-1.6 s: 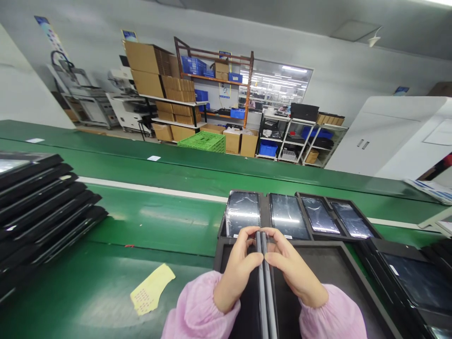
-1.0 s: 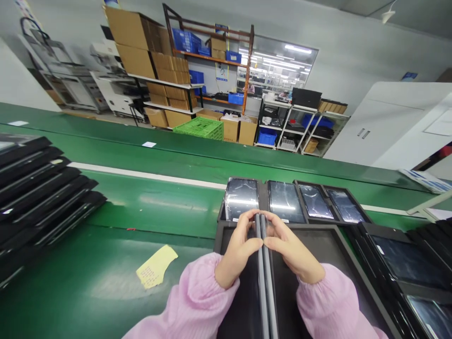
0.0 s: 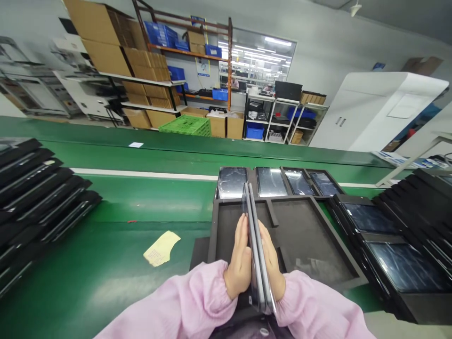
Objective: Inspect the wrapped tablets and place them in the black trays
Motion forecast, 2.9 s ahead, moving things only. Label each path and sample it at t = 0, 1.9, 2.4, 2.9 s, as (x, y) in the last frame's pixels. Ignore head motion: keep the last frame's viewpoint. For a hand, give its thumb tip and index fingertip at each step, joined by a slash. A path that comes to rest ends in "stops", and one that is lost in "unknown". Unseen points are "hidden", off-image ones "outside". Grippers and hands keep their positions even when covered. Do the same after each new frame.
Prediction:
gray tablet in clear wrap: (253, 250) (259, 213) (270, 235) (277, 261)
gray tablet in clear wrap: (260, 250) (268, 213) (278, 236) (286, 262)
left hand: (246, 249)/(245, 222) (248, 207)/(244, 183) (259, 198)/(260, 180) (267, 212)/(264, 190)

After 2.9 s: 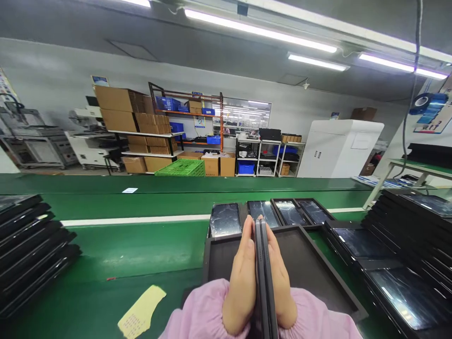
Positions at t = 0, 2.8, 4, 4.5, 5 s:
gray tablet in clear wrap: (261, 281) (290, 274) hidden (277, 273) (289, 266)
gray tablet in clear wrap: (268, 281) hidden (310, 266) (325, 247) (325, 247)
left hand: (249, 236)/(249, 219) (279, 286)/(279, 280) unknown
right hand: (266, 244)/(262, 220) (310, 261)/(308, 263) (287, 262)/(286, 263) (291, 264)/(299, 276) (296, 294)/(294, 295)

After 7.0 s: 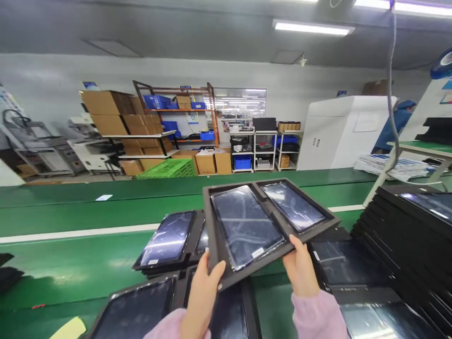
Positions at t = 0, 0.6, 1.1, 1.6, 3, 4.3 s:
gray tablet in clear wrap: (244, 224) (266, 214) stops
black two-slot tray: (268, 221) (284, 214) stops
clear plastic film: (136, 313) (136, 313) (136, 313) (136, 313) (116, 317) (163, 288)
right hand: (291, 235)/(292, 230) (286, 220)/(285, 221) (277, 230)/(279, 231) (169, 278)/(165, 277) (152, 296)/(151, 304) (260, 268)/(259, 266)

